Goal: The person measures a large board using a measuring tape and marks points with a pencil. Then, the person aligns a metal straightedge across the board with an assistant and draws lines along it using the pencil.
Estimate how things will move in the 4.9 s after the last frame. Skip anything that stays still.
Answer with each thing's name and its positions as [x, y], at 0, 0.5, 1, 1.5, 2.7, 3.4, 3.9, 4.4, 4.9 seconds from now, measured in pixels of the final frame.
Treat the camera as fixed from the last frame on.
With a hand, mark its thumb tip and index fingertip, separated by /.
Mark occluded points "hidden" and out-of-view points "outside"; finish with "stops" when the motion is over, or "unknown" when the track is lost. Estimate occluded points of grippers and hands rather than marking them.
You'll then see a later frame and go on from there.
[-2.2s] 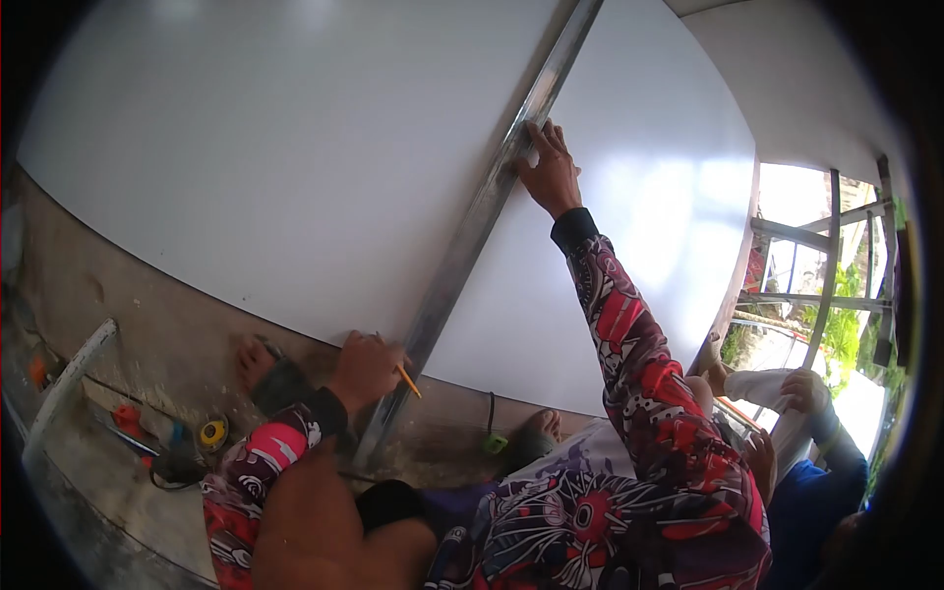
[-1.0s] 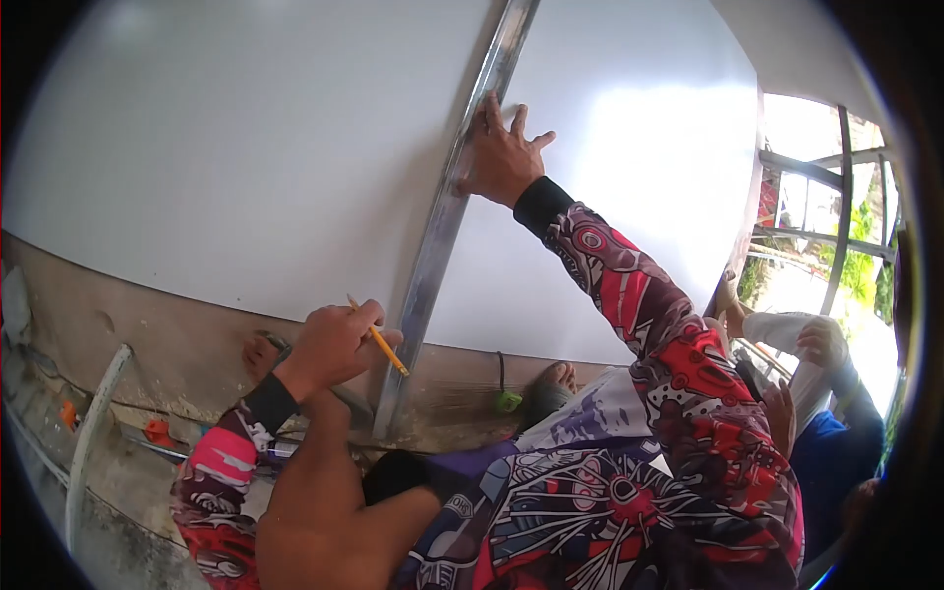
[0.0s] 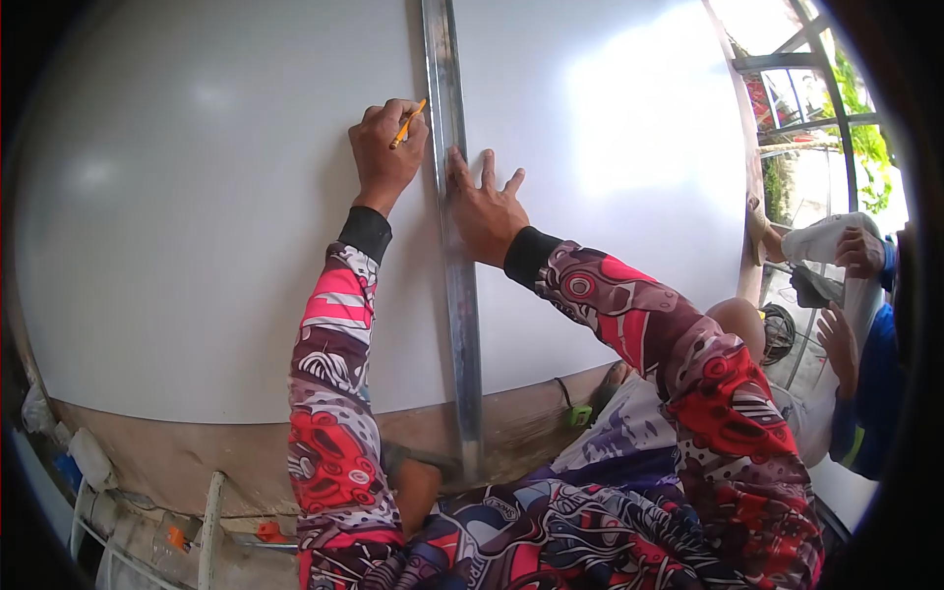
long metal straightedge: [450, 155] [451, 151] [452, 163] [452, 195] [452, 164] [450, 159] [452, 159] [448, 146] [451, 156]
yellow pencil: [409, 124] [405, 120] [409, 112] hidden [414, 178] [410, 119] stops
left hand: [418, 116]/[416, 111] [417, 111]/[415, 108] [420, 106]/[415, 104] [422, 125]/[414, 127] [424, 169]/[420, 164] [422, 104]/[417, 103] [423, 106]/[418, 103] stops
right hand: [457, 234]/[458, 170] [473, 233]/[461, 173] [464, 231]/[460, 175] [463, 254]/[463, 183] [464, 235]/[459, 168] [468, 220]/[460, 172] [464, 230]/[463, 180] [457, 237]/[460, 186] [464, 227]/[459, 177]

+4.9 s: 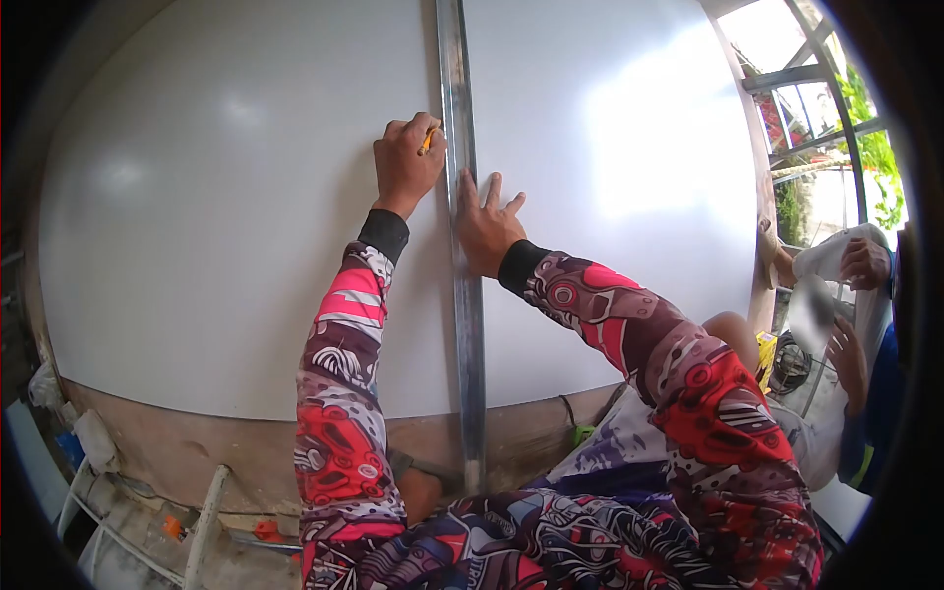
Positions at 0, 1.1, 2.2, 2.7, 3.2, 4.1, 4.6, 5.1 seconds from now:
long metal straightedge: [462, 174] [465, 180] [492, 197] [526, 195] [533, 185] stops
yellow pencil: [429, 139] [429, 156] [457, 162] [509, 271] [487, 277] [483, 282] outside [439, 193]
left hand: [438, 131]/[435, 128] [438, 143]/[434, 141] [475, 163]/[476, 154] [524, 278]/[524, 262] [504, 287]/[506, 274] [504, 289]/[506, 277] outside [447, 200]/[450, 185]
right hand: [472, 242]/[469, 194] [478, 259]/[471, 200] [505, 254]/[501, 209] [531, 235]/[533, 201] [542, 231]/[540, 208] stops

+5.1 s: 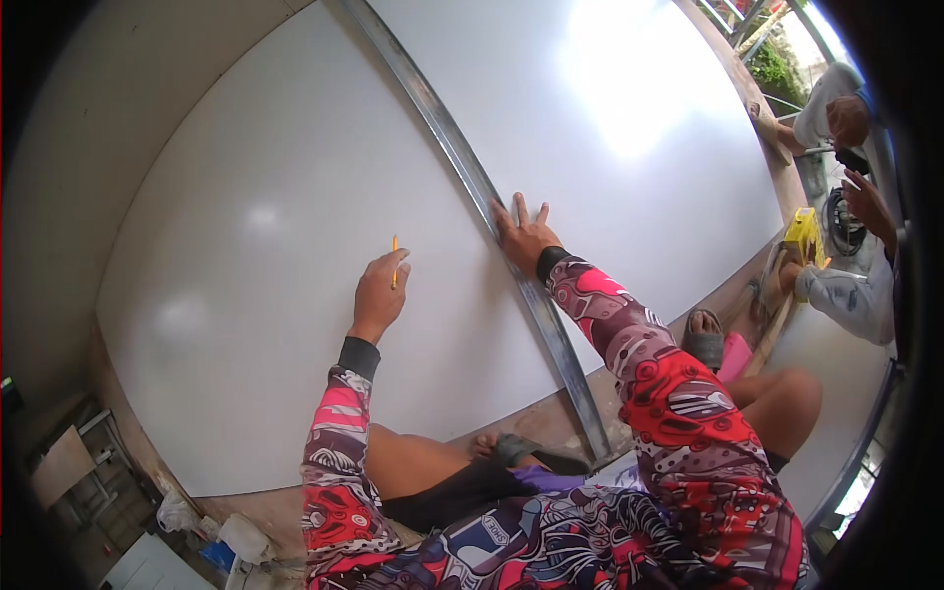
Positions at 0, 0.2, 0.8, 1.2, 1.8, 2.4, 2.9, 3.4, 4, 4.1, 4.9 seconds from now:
long metal straightedge: [487, 204] [485, 202] [485, 201] [487, 203] [486, 204] [489, 202] [531, 210] [558, 195] [618, 164] [636, 160] [607, 170]
yellow pencil: [395, 261] [398, 267] [400, 262] [421, 276] [449, 314] [461, 324] [459, 322] [452, 322] [474, 321] [478, 326] [495, 277]
left hand: [404, 264]/[402, 249] [410, 279]/[405, 258] [412, 279]/[404, 252] [429, 291]/[427, 270] [463, 320]/[462, 318] [480, 338]/[468, 336] [476, 337]/[464, 334] [470, 333]/[462, 332] [493, 335]/[486, 330] [498, 337]/[492, 331] [531, 314]/[508, 266]
right hand: [511, 239]/[499, 212] [513, 240]/[500, 213] [509, 238]/[498, 212] [511, 238]/[501, 214] [516, 244]/[497, 214] [514, 230]/[500, 203] [539, 201]/[539, 193] [562, 181]/[561, 175] [628, 158]/[628, 150] [648, 152]/[647, 144] [645, 120]/[656, 114]

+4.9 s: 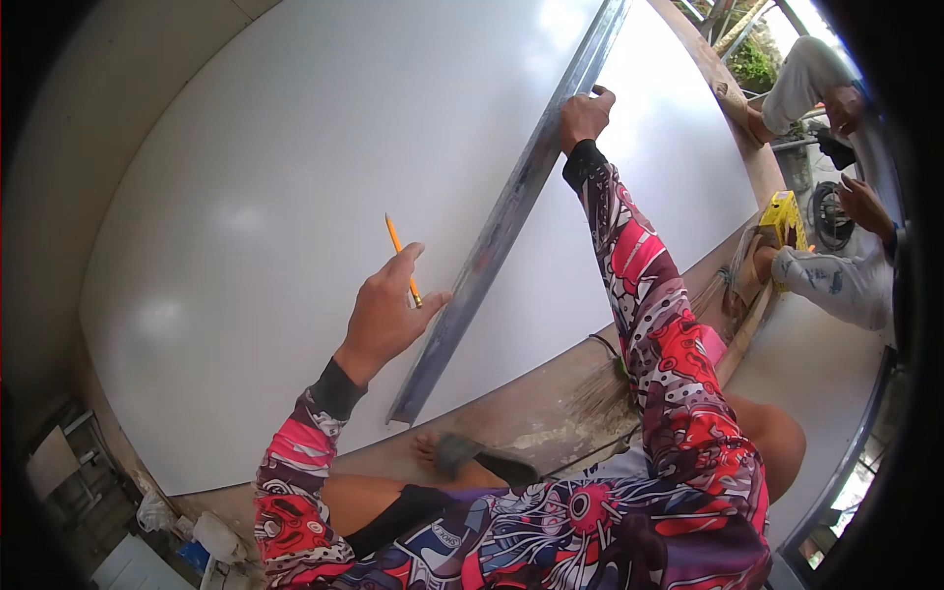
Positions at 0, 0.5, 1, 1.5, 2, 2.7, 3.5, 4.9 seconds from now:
long metal straightedge: [543, 150] [526, 122] [510, 122] [462, 120] [461, 133] [459, 140] [458, 147] [552, 105]
yellow pencil: [403, 260] [344, 226] [338, 186] [293, 192] [313, 208] [315, 212] [317, 221] [468, 48]
left hand: [443, 297]/[416, 248] [370, 257]/[360, 214] [357, 225]/[345, 186] [342, 217]/[304, 198] [345, 222]/[314, 195] [349, 229]/[321, 202] [351, 234]/[322, 207] [452, 82]/[475, 50]
right hand: [581, 95]/[595, 89] [543, 118]/[576, 103] [542, 111]/[575, 95] [526, 97]/[553, 82] [537, 108]/[556, 95] [491, 134]/[543, 104] [484, 142]/[547, 110] [470, 148]/[537, 117]

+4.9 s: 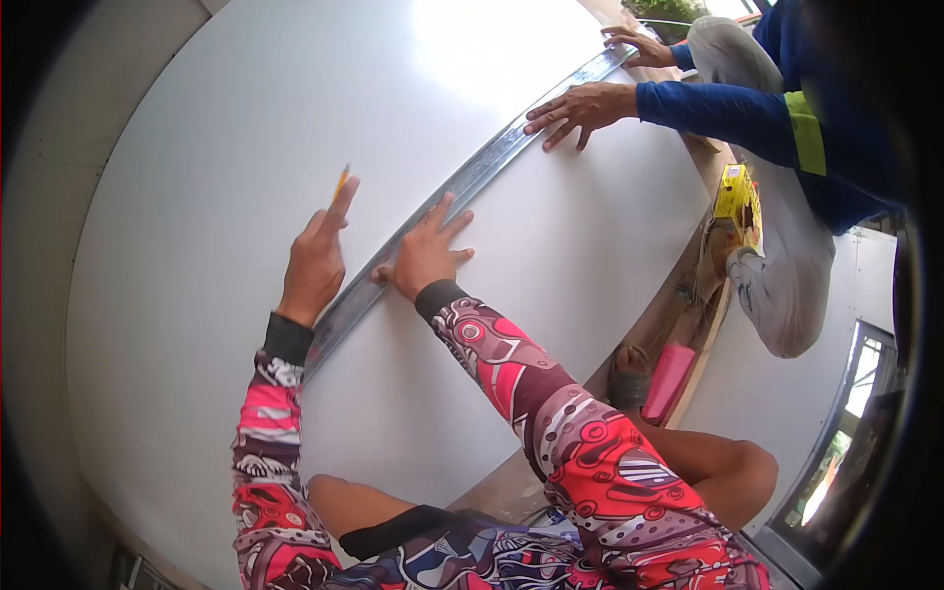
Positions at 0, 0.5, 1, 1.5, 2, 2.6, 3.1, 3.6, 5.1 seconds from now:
long metal straightedge: [450, 199] [493, 152] [470, 174] [396, 255] [389, 260] [422, 230] [456, 199] [405, 254] [412, 248]
yellow pencil: [341, 184] [544, 68] [553, 79] [331, 293] [292, 346] [374, 170] [507, 119] stops
left hand: [337, 235]/[348, 189] [528, 65]/[534, 65] [536, 76]/[540, 78] [299, 311]/[316, 297] [263, 368]/[278, 350] [360, 189]/[363, 165] [440, 170]/[445, 142] [288, 473]/[260, 477] [306, 478]/[252, 476]
right hand: [380, 280]/[437, 216] [408, 249]/[423, 211] [396, 257]/[419, 217] [377, 277]/[424, 234] [375, 279]/[427, 231] [385, 274]/[428, 231] [394, 270]/[429, 225] [388, 277]/[434, 226] [396, 272]/[436, 223]

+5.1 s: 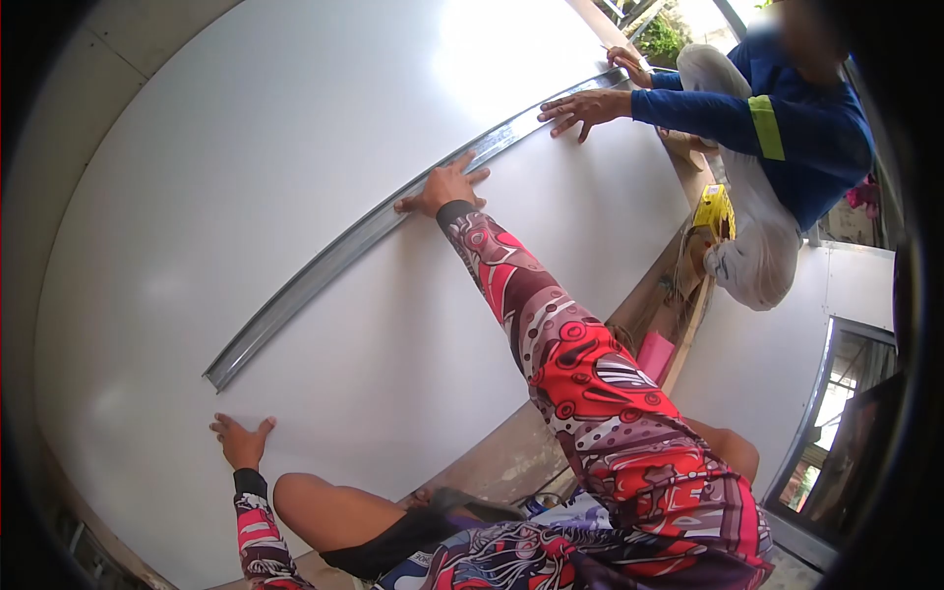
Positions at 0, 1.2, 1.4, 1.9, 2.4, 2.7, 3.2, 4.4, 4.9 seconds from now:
long metal straightedge: [417, 193] [426, 188] [426, 188] [429, 186] [423, 188] [421, 189] [418, 191] [402, 206] [401, 203]

